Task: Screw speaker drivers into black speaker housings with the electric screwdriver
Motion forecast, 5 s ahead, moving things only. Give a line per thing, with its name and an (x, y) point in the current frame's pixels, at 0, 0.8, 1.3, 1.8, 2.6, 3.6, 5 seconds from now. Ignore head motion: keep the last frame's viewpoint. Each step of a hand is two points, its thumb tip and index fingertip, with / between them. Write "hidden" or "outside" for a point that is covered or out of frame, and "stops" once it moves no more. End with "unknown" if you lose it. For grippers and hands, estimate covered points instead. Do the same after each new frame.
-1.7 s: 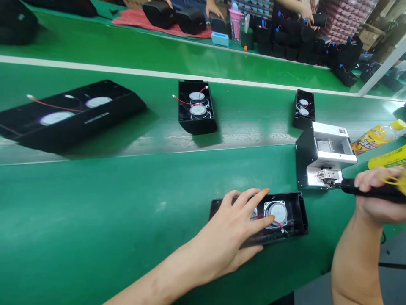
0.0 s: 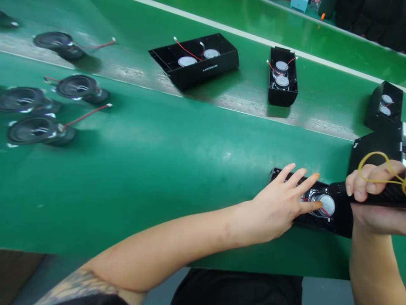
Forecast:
black electric screwdriver with yellow cord: hidden (363, 189) (362, 192) (384, 186) outside outside outside
left hand: (291, 222)/(323, 204) (295, 219)/(324, 204) (294, 220)/(325, 203) (293, 221)/(324, 203) (304, 213)/(315, 189) (292, 199)/(300, 187) (298, 210)/(304, 192)

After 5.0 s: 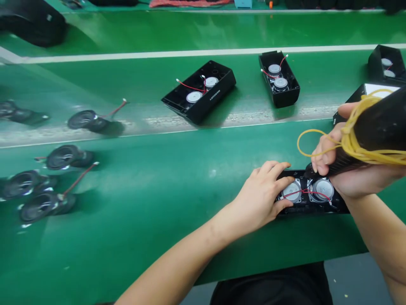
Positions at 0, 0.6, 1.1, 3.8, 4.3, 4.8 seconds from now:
black electric screwdriver with yellow cord: (368, 138) (356, 143) (349, 146) hidden outside outside
black speaker driver with red wire: hidden hidden hidden (95, 146) (103, 181) (103, 181)
left hand: (292, 203)/(295, 183) (292, 203)/(295, 185) (294, 203)/(296, 182) (136, 142)/(121, 138) unknown

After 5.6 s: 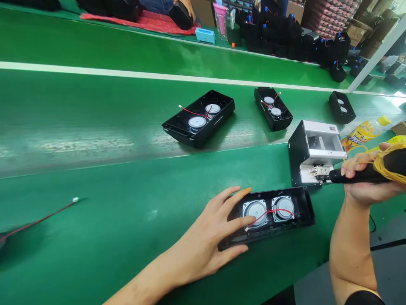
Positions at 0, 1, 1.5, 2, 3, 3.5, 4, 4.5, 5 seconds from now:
black electric screwdriver with yellow cord: (370, 172) (369, 174) (323, 181) (268, 190) (237, 198) (241, 192) (260, 180) (368, 177) (373, 176)
left hand: (241, 239)/(255, 222) (241, 242)/(256, 223) (238, 248)/(256, 223) (245, 247)/(262, 220) (246, 246)/(263, 219) (247, 246)/(262, 219) (244, 248)/(260, 220) (254, 255)/(270, 221) (278, 245)/(289, 214)

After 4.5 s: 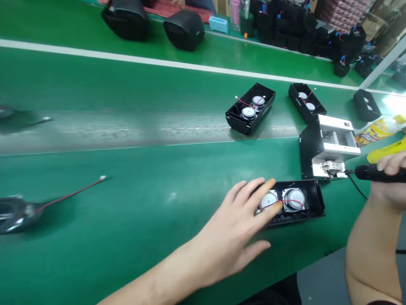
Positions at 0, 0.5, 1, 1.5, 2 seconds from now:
black electric screwdriver with yellow cord: (381, 173) (388, 170) (396, 173) (398, 171) (397, 174)
left hand: (265, 239)/(282, 208) (287, 232)/(298, 204) (282, 226)/(296, 201) (282, 225)/(295, 198) (281, 225)/(294, 204)
right hand: outside outside/(397, 154) outside/(403, 152) outside/(393, 150) outside/(392, 155)

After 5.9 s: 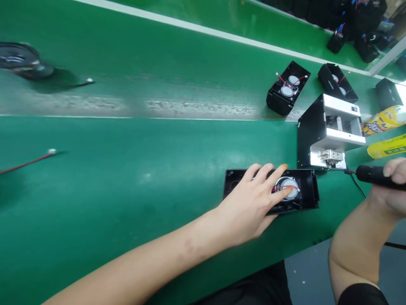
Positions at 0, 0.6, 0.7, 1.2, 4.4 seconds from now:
black electric screwdriver with yellow cord: (381, 175) (392, 170) (394, 174) (393, 175) hidden
left hand: (275, 214)/(290, 190) (274, 213)/(289, 189) (274, 214)/(290, 190) (274, 214)/(289, 189) (191, 97)/(177, 72)

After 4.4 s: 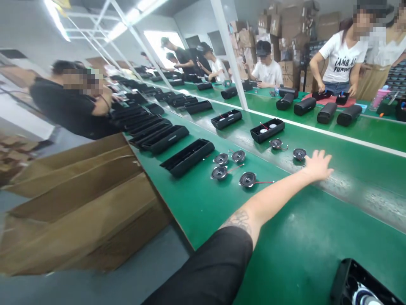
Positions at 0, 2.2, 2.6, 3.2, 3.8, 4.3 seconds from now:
black speaker driver with black wire: (299, 154) (285, 175) (293, 178) stops
left hand: (335, 175)/(333, 160) (293, 178)/(283, 172) (332, 227)/(342, 206) outside outside outside

